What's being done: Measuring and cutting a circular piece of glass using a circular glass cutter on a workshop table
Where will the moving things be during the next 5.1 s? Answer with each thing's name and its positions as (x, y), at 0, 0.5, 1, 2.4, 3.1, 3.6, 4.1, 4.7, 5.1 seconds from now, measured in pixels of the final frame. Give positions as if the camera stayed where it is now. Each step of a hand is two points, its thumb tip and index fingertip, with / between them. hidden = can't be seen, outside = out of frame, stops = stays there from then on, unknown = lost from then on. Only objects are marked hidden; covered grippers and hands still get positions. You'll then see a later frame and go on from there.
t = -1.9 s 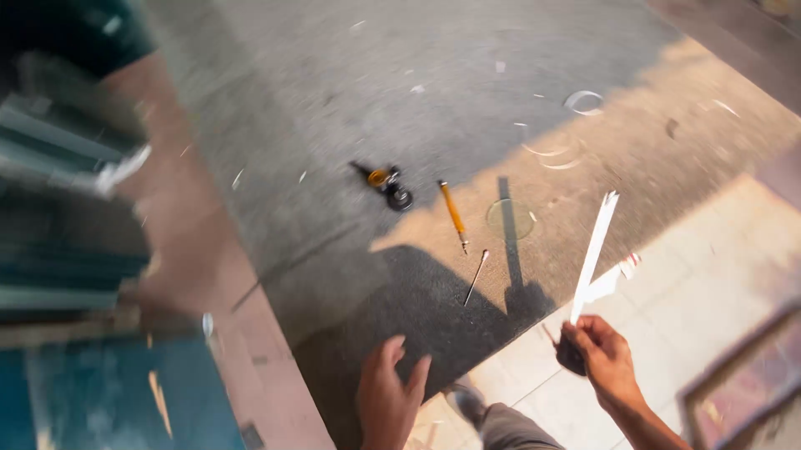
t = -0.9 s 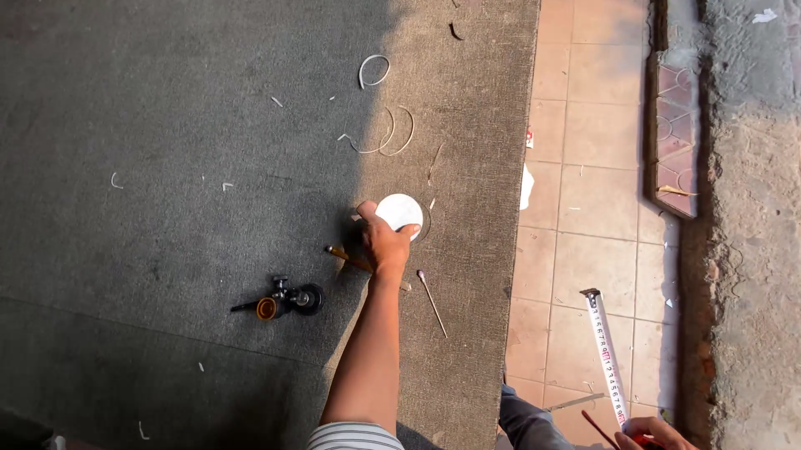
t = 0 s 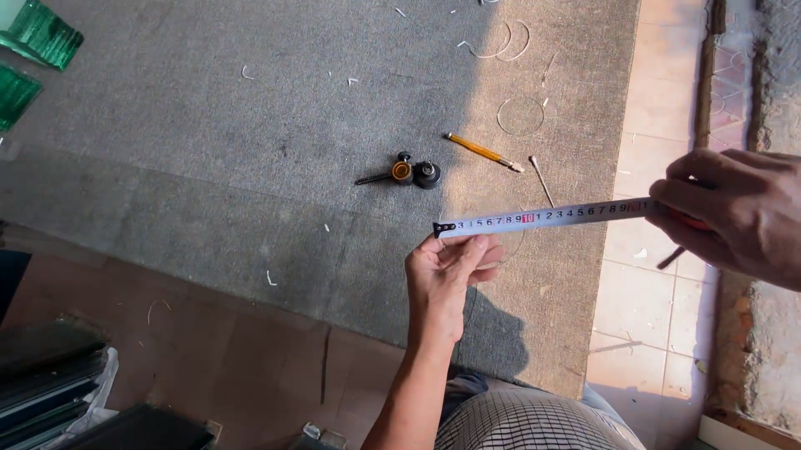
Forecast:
red and black tape measure: (686, 215) (739, 239) (768, 243) (763, 287) (653, 273) (698, 241) (713, 222) (674, 231) (650, 268)
clear glass disc: (478, 240) (472, 263) (475, 270) (485, 284) (488, 258) (514, 240) (508, 214) (475, 190) (464, 106)
left hand: (482, 239)/(484, 233) (467, 266)/(466, 254) (464, 281)/(465, 268) (468, 289)/(472, 284) (490, 261)/(490, 259) (507, 236)/(506, 234) (494, 232)/(495, 227) (479, 185)/(483, 187) (462, 112)/(467, 110)
right hand: (643, 208)/(650, 198) (671, 211)/(684, 203) (694, 210)/(720, 207) (692, 257)/(718, 253) (625, 283)/(627, 274) (656, 238)/(669, 242) (663, 215)/(683, 221) (641, 247)/(647, 237) (615, 286)/(635, 261)

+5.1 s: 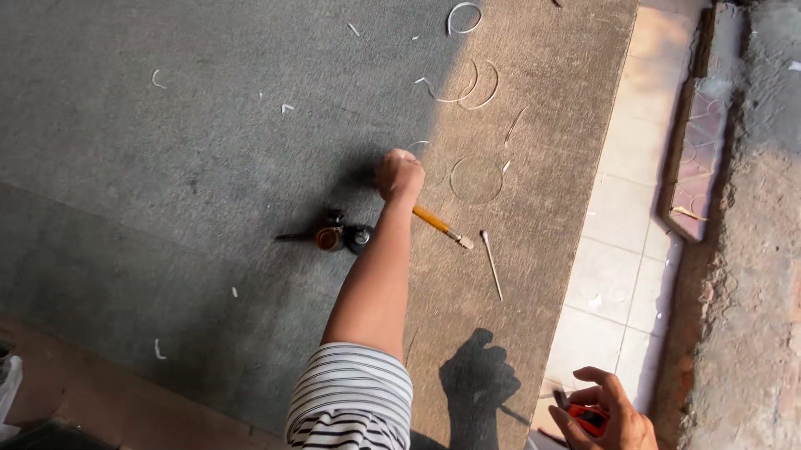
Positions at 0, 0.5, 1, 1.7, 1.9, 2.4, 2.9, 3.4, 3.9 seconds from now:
red and black tape measure: (588, 416) (542, 192) (516, 133) stops
clear glass disc: (412, 162) (430, 158) (417, 165) (469, 178) (473, 180) stops
circular glass cutter with orange knob: (337, 236) (337, 236) (337, 236) (337, 236) (338, 238) (371, 283) outside outside outside
left hand: (411, 165)/(417, 163) (367, 262)/(352, 250) (318, 332)/(277, 337) (370, 254)/(319, 267) (378, 218)/(315, 248) (388, 309)/(376, 250) outside outside outside
right hand: (551, 411)/(577, 381) (530, 165)/(538, 177) (430, 186)/(423, 131) (482, 154)/(490, 166) (498, 175)/(504, 174) (477, 292)/(481, 251) outside outside outside

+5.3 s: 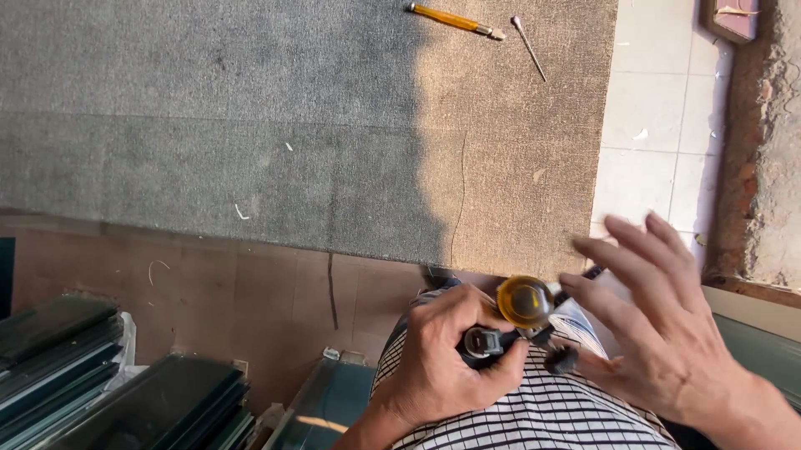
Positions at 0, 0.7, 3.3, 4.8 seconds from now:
circular glass cutter with orange knob: (519, 325) (524, 347) (457, 287) (457, 156)
left hand: (519, 336)/(496, 331) (518, 366)/(502, 347) (446, 304)/(432, 307) (450, 176)/(432, 138)
right hand: (548, 343)/(560, 280) (547, 367)/(554, 333) (508, 249)/(476, 260) (517, 149)/(513, 158)

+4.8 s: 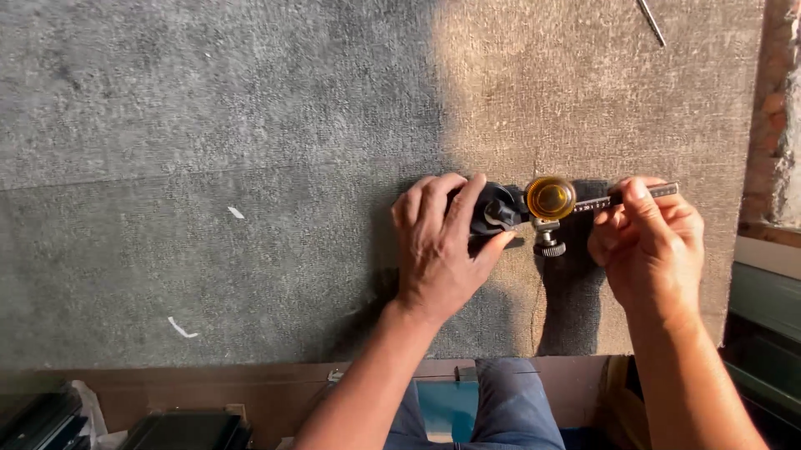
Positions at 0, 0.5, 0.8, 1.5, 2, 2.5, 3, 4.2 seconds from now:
circular glass cutter with orange knob: (532, 207) (536, 216) (549, 219) (524, 184) (515, 175) (522, 179) (547, 227) (525, 185)
left hand: (514, 234)/(481, 178) (505, 229)/(489, 172) (502, 224)/(484, 168) (502, 234)/(468, 182) (497, 232)/(461, 183) (494, 223)/(481, 177) (509, 218)/(494, 171) (503, 207)/(483, 174)
right hand: (635, 181)/(621, 193) (632, 196)/(639, 206) (652, 194)/(650, 198) (532, 48)/(538, 25) (490, 50)/(491, 28) (539, 48)/(555, 40) (636, 237)/(635, 238) (581, 44)/(597, 34)

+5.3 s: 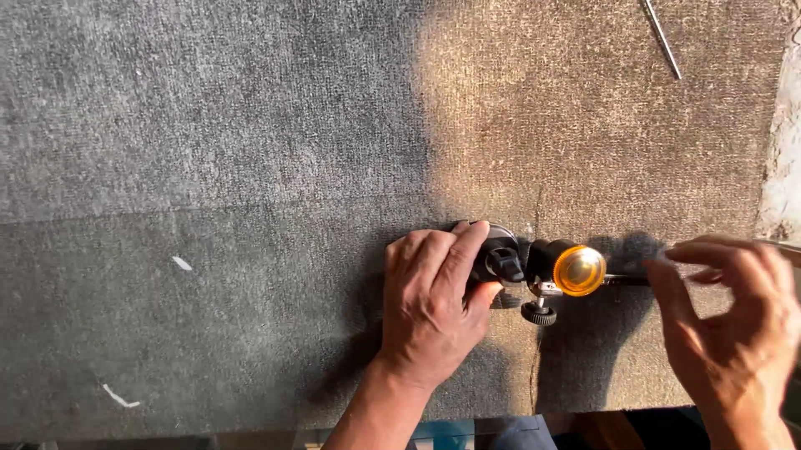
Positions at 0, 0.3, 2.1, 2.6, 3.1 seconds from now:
circular glass cutter with orange knob: (546, 269) (504, 262) (534, 260) stops
cotton swab stick: (662, 37) (662, 37) hidden (512, 322) (447, 297)
left hand: (499, 279)/(483, 224) (512, 281)/(489, 228) (311, 256)/(203, 214) (261, 259)/(158, 211) (269, 258)/(158, 210)
right hand: (656, 266)/(668, 257) (497, 291)/(507, 253) unknown

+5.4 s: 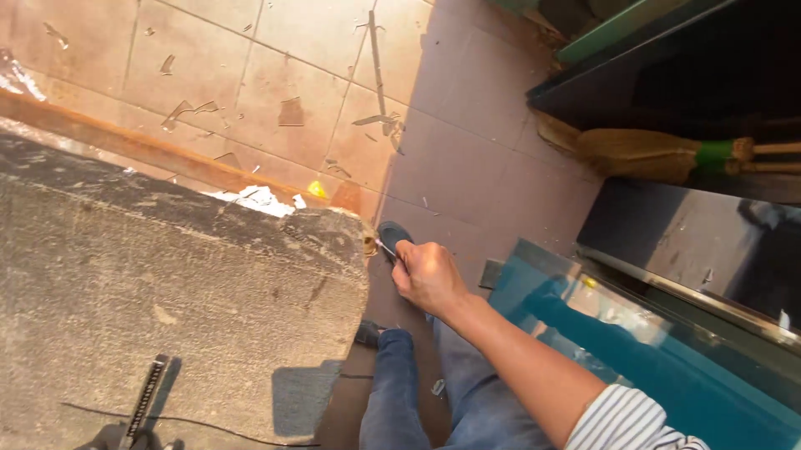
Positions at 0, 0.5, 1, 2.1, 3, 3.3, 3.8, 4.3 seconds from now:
circular glass cutter with orange knob: (135, 431) (135, 431) (135, 431) (135, 431) (135, 431) (159, 411) (197, 404) outside
cotton swab stick: (387, 250) (314, 260) (185, 277) outside outside stops
right hand: (403, 262)/(411, 269) (406, 263)/(416, 263) (211, 255)/(219, 254) outside (2, 407)/(17, 420) (165, 398)/(161, 399) (247, 431)/(260, 424) outside

